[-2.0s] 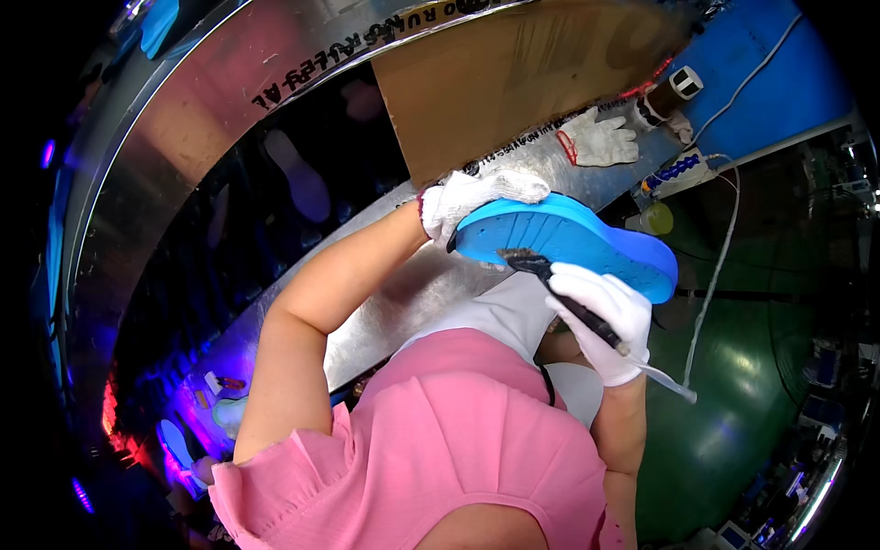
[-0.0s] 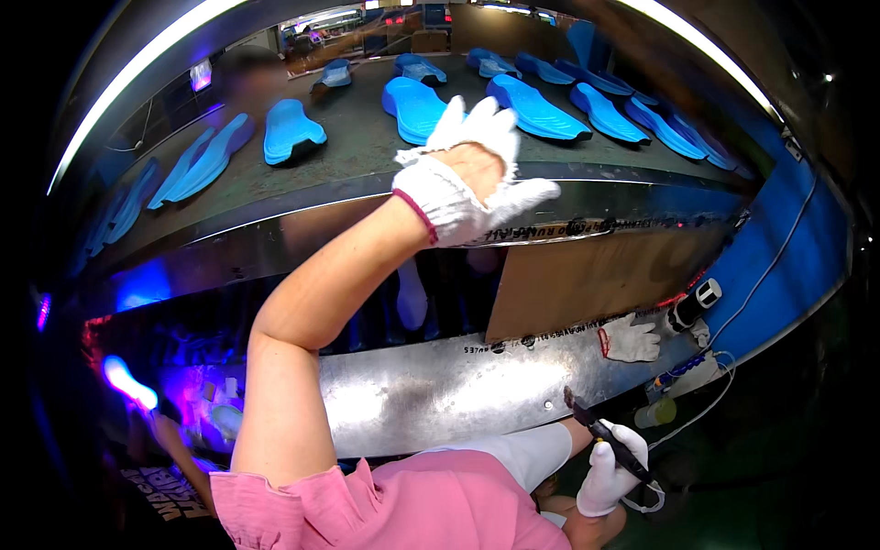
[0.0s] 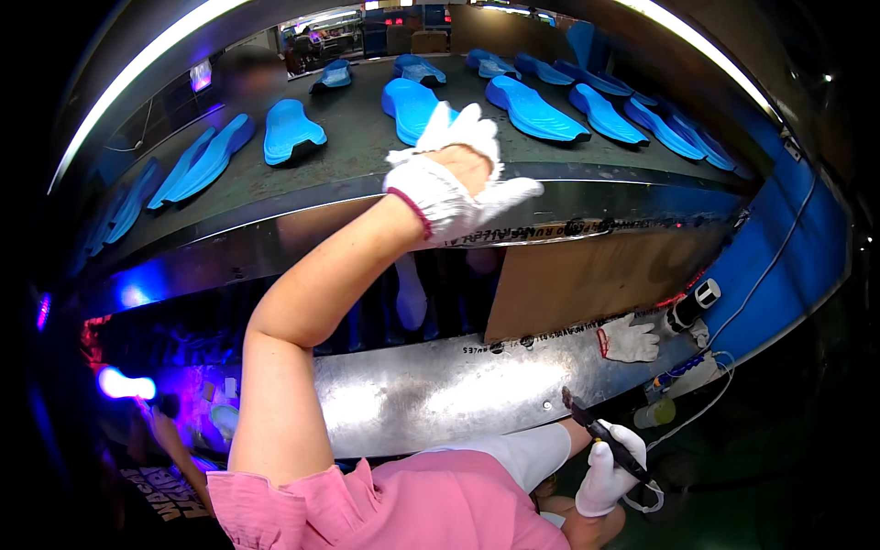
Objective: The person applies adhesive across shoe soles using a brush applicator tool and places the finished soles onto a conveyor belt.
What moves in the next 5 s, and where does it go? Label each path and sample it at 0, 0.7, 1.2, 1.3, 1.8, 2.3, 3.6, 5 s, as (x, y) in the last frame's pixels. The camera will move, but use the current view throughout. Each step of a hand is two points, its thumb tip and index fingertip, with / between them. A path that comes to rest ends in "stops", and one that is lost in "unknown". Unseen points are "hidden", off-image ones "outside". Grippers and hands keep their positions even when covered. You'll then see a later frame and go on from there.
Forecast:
black brush applicator with tube: (609, 437) (590, 434) (640, 444) (621, 429) (568, 406) (590, 408) (559, 446) (617, 448)
blue shoe sole: (181, 168) (206, 141) (563, 339) (554, 373) (551, 370) (566, 367) (577, 400) (381, 120)
left hand: (532, 188)/(491, 142) (194, 162)/(196, 152) (501, 434)/(517, 426) (514, 432)/(523, 425) (522, 359)/(557, 384) (517, 359)/(567, 399) (552, 357)/(561, 369) (294, 135)/(397, 97)
right hand: (592, 446)/(611, 431) (576, 436)/(591, 423) (638, 439)/(644, 433) (621, 426)/(624, 422) (553, 393)/(559, 393) (576, 404)/(589, 391) (551, 444)/(552, 429) (609, 459)/(628, 439)

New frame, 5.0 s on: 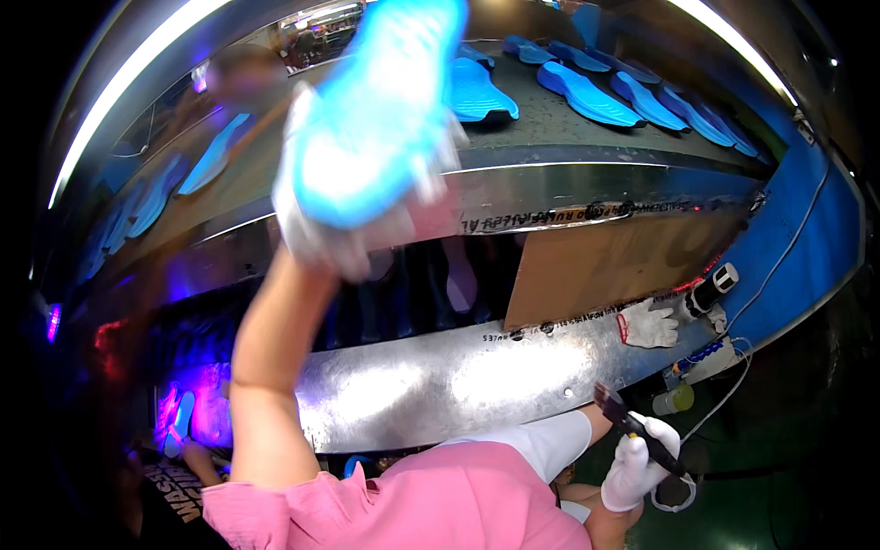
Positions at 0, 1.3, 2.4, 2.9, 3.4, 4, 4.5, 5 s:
black brush applicator with tube: (639, 432) (648, 420) (613, 383) (569, 409) (549, 441) (590, 429) (623, 417) (578, 425)
blue shoe sole: (159, 194) (563, 332) (584, 354) (586, 339) (595, 388) (584, 374) (582, 353) (573, 337)
left hand: (290, 128)/(396, 82) (513, 433)/(530, 421) (526, 349)/(576, 368) (532, 320)/(591, 349) (573, 345)/(589, 364) (571, 339)/(583, 338) (566, 311)/(581, 319) (527, 311)/(585, 339)
right hand: (632, 443)/(650, 422) (646, 416)/(649, 410) (581, 387)/(591, 379) (563, 408)/(572, 398) (546, 436)/(549, 423) (578, 433)/(580, 415) (604, 429)/(610, 410) (564, 422)/(579, 407)

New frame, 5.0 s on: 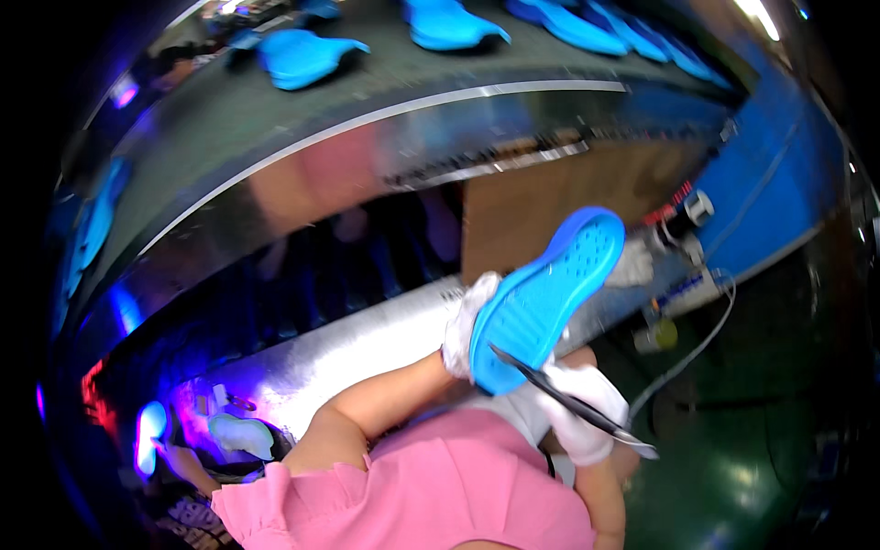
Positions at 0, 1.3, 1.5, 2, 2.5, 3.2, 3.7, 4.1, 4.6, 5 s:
black brush applicator with tube: (561, 396) (583, 379) (585, 379) (567, 383) (586, 367) (588, 327) (584, 345) (551, 362) (565, 360) (538, 413)
blue shoe sole: hidden (60, 267) hidden hidden hidden (540, 310) (546, 309) (557, 304) (566, 302) (566, 342)
left hand: (487, 268)/(559, 294) (163, 132)/(157, 112) (119, 178)/(101, 171) (104, 234)/(102, 231) (177, 285)/(152, 246) (523, 356)/(516, 325) (508, 298)/(549, 311) (504, 290)/(569, 310) (521, 261)/(575, 290) (548, 293)/(548, 301)
right hand: (545, 393)/(559, 377) (568, 387)/(586, 365) (571, 386)/(587, 367) (556, 386)/(565, 370) (572, 369)/(576, 353) (587, 325)/(587, 323) (563, 339)/(573, 330) (542, 365)/(549, 354) (553, 366)/(562, 352) (528, 405)/(522, 395)

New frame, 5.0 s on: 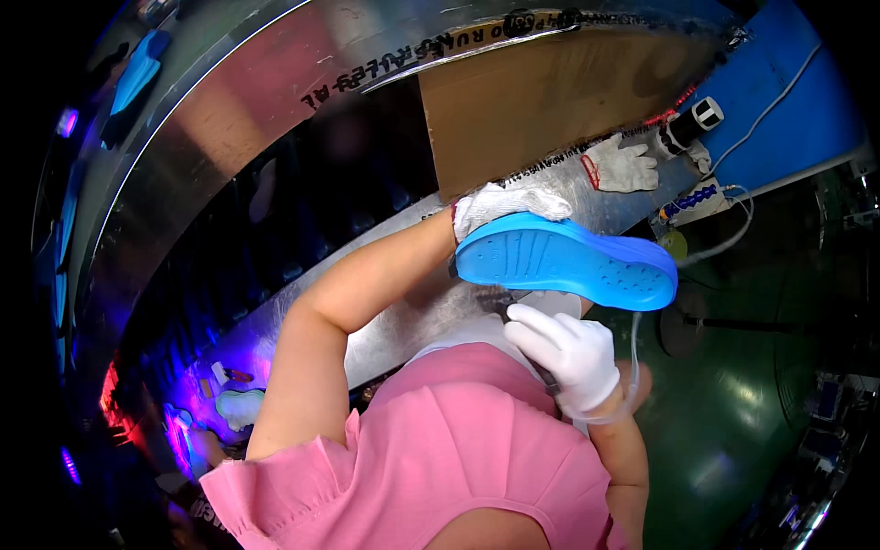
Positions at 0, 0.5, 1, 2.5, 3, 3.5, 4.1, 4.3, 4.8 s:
black brush applicator with tube: (539, 351) (554, 344) (578, 340) (579, 292) (560, 300) (661, 297) (555, 229) (550, 292) (556, 282)
blue shoe sole: (567, 263) (559, 255) (547, 238) hidden hidden hidden hidden hidden hidden
blue shoe sole: hidden hidden hidden (62, 200) (59, 213) (379, 123) (515, 225) (515, 226) (541, 210)
left hand: (540, 206)/(541, 215) (572, 204)/(580, 207) (532, 184)/(549, 173) (52, 231)/(52, 217) (58, 230)/(54, 230) (395, 322)/(400, 327) (471, 220)/(520, 244) (478, 224)/(528, 235) (483, 202)/(567, 220)
right hand: (528, 341)/(519, 331) (553, 347)/(548, 332) (578, 337)/(574, 325) (563, 304)/(577, 280) (548, 307)/(555, 287) (659, 297)/(666, 286) (534, 228)/(544, 232) (527, 290)/(533, 280) (548, 283)/(555, 268)

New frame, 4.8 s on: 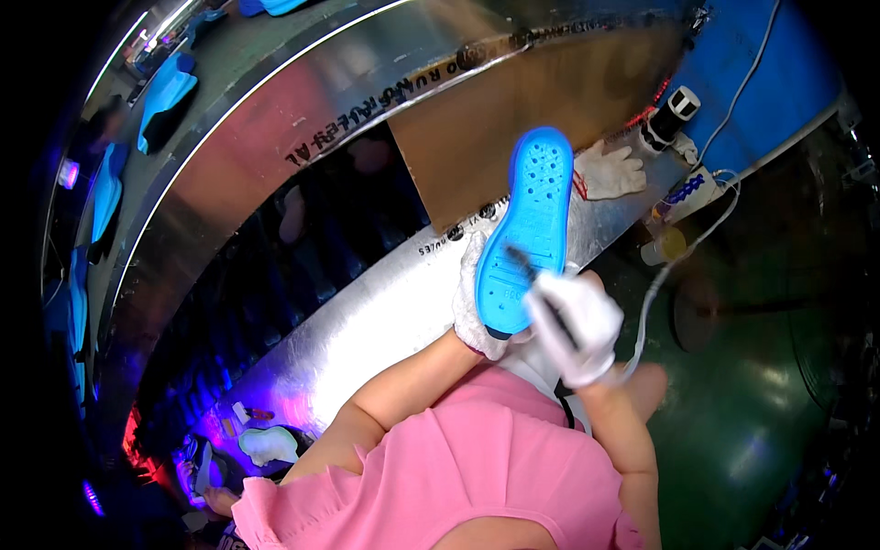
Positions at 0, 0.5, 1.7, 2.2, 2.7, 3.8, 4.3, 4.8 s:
black brush applicator with tube: (546, 298) (558, 299) (586, 336) (548, 332) (601, 332) (655, 305) (549, 241) (530, 313)
blue shoe sole: (527, 231) (554, 232) (552, 245) (538, 231) hidden hidden hidden hidden
blue shoe sole: hidden hidden hidden hidden (60, 318) (503, 222) (510, 245) (533, 248)
left hand: (472, 230)/(554, 237) (502, 198)/(552, 221) (501, 231)/(525, 198) (490, 205)/(553, 204) unknown
right hand: (540, 300)/(543, 285) (538, 315)/(541, 299) (583, 346)/(574, 329) (541, 318)/(546, 304) (593, 349)/(609, 308) (650, 303)/(656, 293) (529, 243)/(538, 246) (521, 315)/(528, 297)

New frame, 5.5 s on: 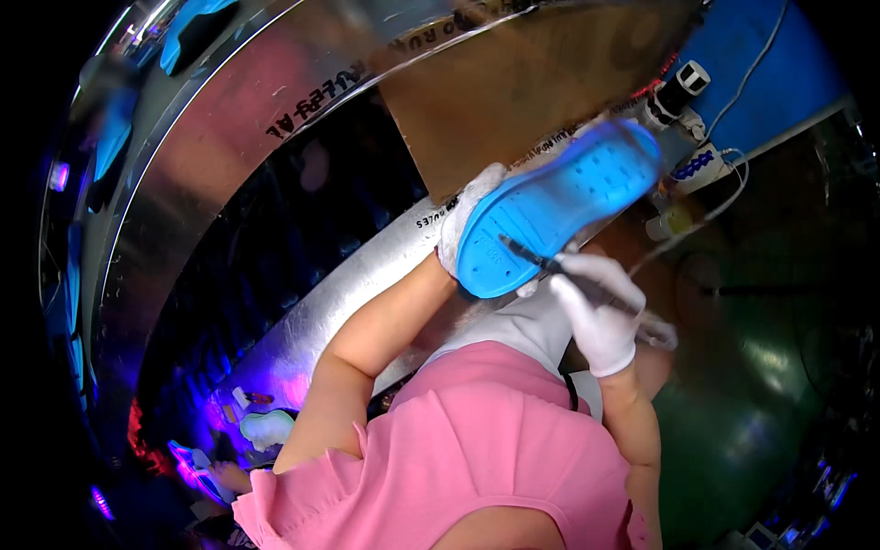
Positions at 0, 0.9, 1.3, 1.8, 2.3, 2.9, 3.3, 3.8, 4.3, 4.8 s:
black brush applicator with tube: (567, 275) (553, 329) (591, 293) (594, 337) (566, 309) (578, 294) (660, 282) (546, 219) (541, 285) (573, 276)
blue shoe sole: (554, 209) (547, 239) (536, 210) (232, 236) hidden hidden hidden hidden hidden hidden
blue shoe sole: hidden hidden hidden hidden hidden hidden (500, 208) (499, 224) (531, 222) (541, 203)
left hand: (497, 161)/(575, 199) (517, 221)/(534, 198) (490, 189)/(520, 161) (184, 260)/(271, 191) (46, 283)/(46, 267) unknown
right hand: (565, 279)/(573, 260) (564, 340)/(544, 313) (584, 299)/(585, 276) (559, 349)/(582, 327) (544, 327)/(558, 301) (565, 305)/(573, 287) (650, 279)/(658, 267) (520, 215)/(529, 215) (531, 278)/(539, 262) (557, 280)/(566, 263)

